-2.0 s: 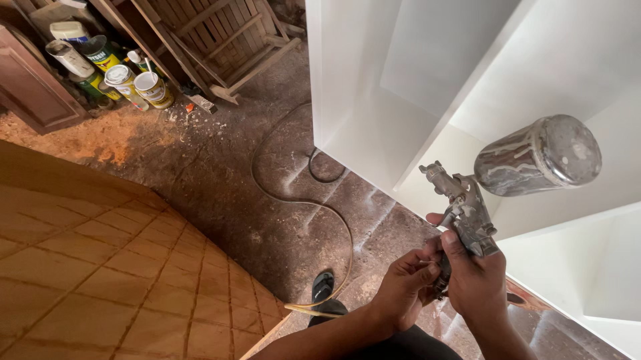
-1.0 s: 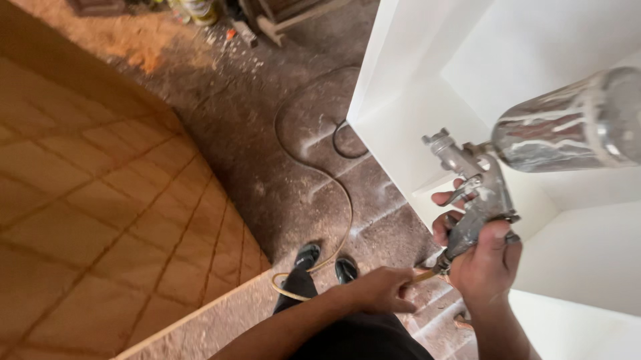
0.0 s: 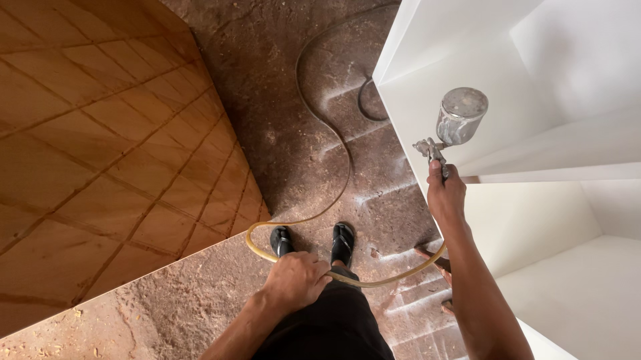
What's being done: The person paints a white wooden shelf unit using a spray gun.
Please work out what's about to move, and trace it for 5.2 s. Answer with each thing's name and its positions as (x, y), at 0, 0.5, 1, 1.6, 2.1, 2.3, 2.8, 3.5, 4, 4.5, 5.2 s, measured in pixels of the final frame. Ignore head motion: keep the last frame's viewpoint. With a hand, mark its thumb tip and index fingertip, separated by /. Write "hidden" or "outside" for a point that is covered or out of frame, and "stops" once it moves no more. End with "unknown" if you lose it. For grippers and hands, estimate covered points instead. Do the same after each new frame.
metal spray gun with paint cup: (450, 135) (449, 133) (447, 130) (445, 134) (453, 125) (447, 136) (447, 136) (571, 264) outside outside outside
long yellow air hose: (325, 274) (330, 274) (331, 272) (334, 272) (335, 274) (337, 275) (336, 272) (358, 270) (273, 256) (273, 256) (368, 235)
left hand: (328, 279)/(319, 276) (330, 280)/(322, 276) (332, 277)/(320, 279) (334, 275)/(329, 270) (335, 277)/(326, 277) (336, 279)/(329, 275) (334, 277)/(326, 273) (358, 274)/(356, 264) (439, 339)/(449, 326) (472, 345)/(479, 350) (352, 223)/(351, 223)
right hand: (434, 161)/(433, 174) (433, 158)/(433, 171) (430, 158)/(436, 170) (429, 162)/(437, 171) (433, 155)/(437, 168) (430, 165)/(438, 177) (429, 165)/(436, 177) (500, 295)/(502, 280) outside/(544, 359) outside/(536, 341) outside

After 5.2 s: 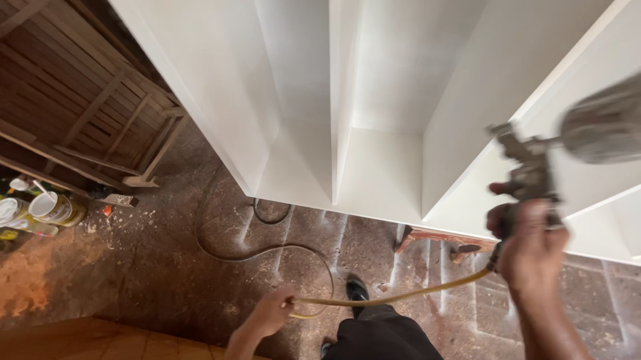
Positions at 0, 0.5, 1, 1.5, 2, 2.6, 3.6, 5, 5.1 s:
metal spray gun with paint cup: (561, 150) (418, 155) (430, 160) (428, 158) (424, 162) (459, 239) (395, 231) (429, 245) (442, 251)
long yellow air hose: (298, 300) (359, 215) (376, 198) (382, 195) (379, 197) (357, 224) (356, 247) (364, 246) (365, 246)
left hand: (298, 304)/(299, 305) (347, 235)/(340, 231) (364, 221)/(357, 219) (368, 220)/(362, 217) (366, 222)/(361, 219) (345, 244)/(338, 238) (343, 262)/(338, 254) (352, 262)/(346, 255) (352, 262)/(346, 255)
right hand: (544, 194)/(515, 178) (401, 173)/(398, 185) (412, 172)/(414, 185) (409, 169)/(410, 183) (406, 173)/(409, 187) (430, 251)/(435, 259) (382, 246)/(382, 256) (407, 259)/(404, 274) (421, 263)/(418, 279)

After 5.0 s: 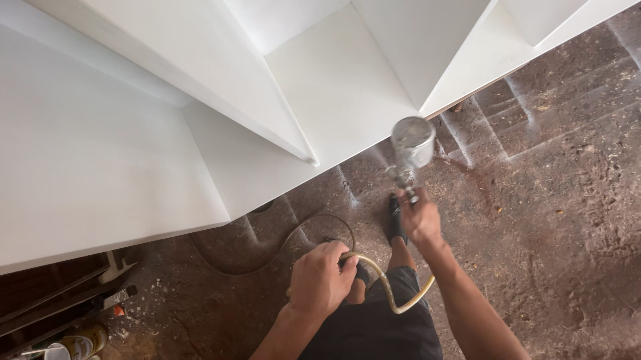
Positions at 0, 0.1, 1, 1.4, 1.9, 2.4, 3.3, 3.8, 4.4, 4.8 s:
metal spray gun with paint cup: (410, 160) (425, 155) (394, 151) (450, 133) (370, 150) (439, 151) (382, 58) (431, 120) (369, 158) (323, 76)
long yellow air hose: (353, 255) (353, 255) (349, 254) (350, 254) (348, 252) (340, 249) (346, 224) (346, 231) (353, 247) (371, 214)
left hand: (355, 259)/(344, 256) (355, 258)/(344, 255) (350, 257)/(339, 254) (351, 257)/(342, 254) (348, 257)/(340, 252) (340, 253)/(330, 248) (346, 232)/(338, 229) (344, 237)/(337, 232) (349, 248)/(342, 243) (371, 225)/(363, 225)
right hand: (400, 191)/(407, 202) (415, 183)/(422, 196) (386, 181)/(392, 189) (422, 158)/(434, 169) (365, 180)/(372, 189) (411, 173)/(417, 183) (360, 84)/(373, 96) (401, 142)/(409, 152) (376, 187)/(381, 194) (333, 102)/(347, 106)

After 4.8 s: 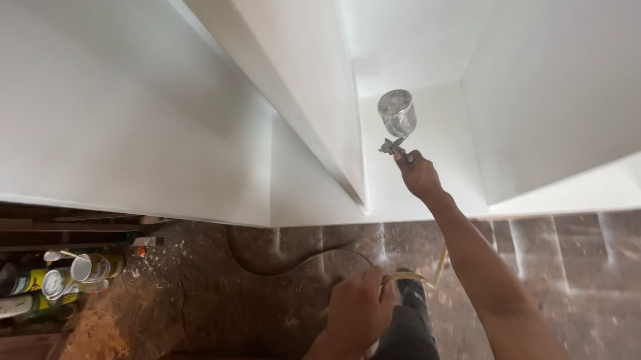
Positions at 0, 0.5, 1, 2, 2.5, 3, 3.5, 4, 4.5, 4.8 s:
metal spray gun with paint cup: (398, 130) (397, 125) (401, 190) (399, 209) (475, 211) (407, 203) (466, 199) (406, 194) (469, 187) (420, 183)
long yellow air hose: (395, 276) (403, 264) (408, 275) (355, 284) (344, 286) (344, 287) (349, 282) stops
left hand: (391, 287)/(382, 283) (405, 270)/(396, 269) (410, 281)/(402, 277) (351, 285)/(345, 279) (342, 289)/(336, 284) (340, 287)/(334, 281) (346, 286)/(341, 281) stops
right hand: (397, 156)/(408, 163) (400, 149)/(412, 157) (413, 215)/(423, 223) (388, 236)/(394, 241) (445, 226)/(453, 239) (393, 225)/(394, 235) (438, 214)/(446, 224) (392, 216)/(397, 226) (439, 200)/(450, 212) (403, 206)/(408, 215)

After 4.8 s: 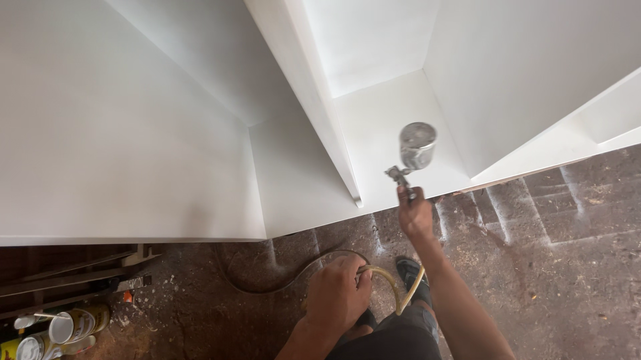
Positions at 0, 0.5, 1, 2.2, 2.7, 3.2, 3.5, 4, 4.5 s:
metal spray gun with paint cup: (412, 162) (431, 150) (428, 161) (398, 140) (466, 118) (401, 128) (452, 112) (397, 120) (432, 111)
long yellow air hose: (371, 268) (374, 266) (377, 268) (403, 232) (409, 231) (407, 226) (406, 225) (418, 219) (423, 218)
left hand: (369, 273)/(361, 270) (371, 272)/(364, 268) (375, 275)/(366, 267) (402, 238)/(392, 234) (404, 237)/(398, 233) (403, 233)/(396, 229) (404, 233)/(397, 227) (414, 225)/(407, 222) (421, 224)/(412, 221)
right hand: (401, 187)/(406, 195) (416, 176)/(422, 187) (417, 182)/(422, 194) (394, 161)/(400, 169) (442, 135)/(453, 147) (397, 150)/(402, 162) (432, 132)/(441, 144) (394, 142)/(400, 154) (419, 129)/(426, 141)

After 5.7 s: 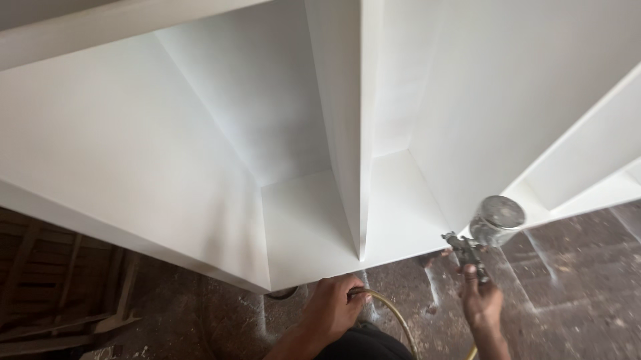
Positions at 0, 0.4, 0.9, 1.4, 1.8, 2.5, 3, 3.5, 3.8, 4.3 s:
metal spray gun with paint cup: (483, 237) (549, 312) (531, 297) (444, 255) (454, 242) (432, 218) (429, 208) (433, 196) (449, 193) (416, 183)
long yellow air hose: (369, 291) (367, 346) (359, 351) (394, 325) (402, 308) (408, 291) (415, 275) (417, 270) (417, 266) (420, 261)
left hand: (369, 298)/(364, 298) (366, 349)/(359, 343) (358, 357)/(353, 346) (392, 327)/(386, 322) (399, 311)/(393, 307) (405, 292)/(399, 287) (413, 278)/(408, 273) (414, 272)/(409, 268) (416, 269)/(411, 263) (418, 264)/(412, 261)
right hand: (471, 267)/(461, 273) (505, 340)/(496, 341) (503, 319)/(481, 325) (436, 275)/(436, 285) (441, 259)/(445, 273) (423, 236)/(426, 249) (421, 224)/(422, 238) (423, 214)/(426, 228) (432, 206)/(436, 222) (408, 197)/(412, 209)

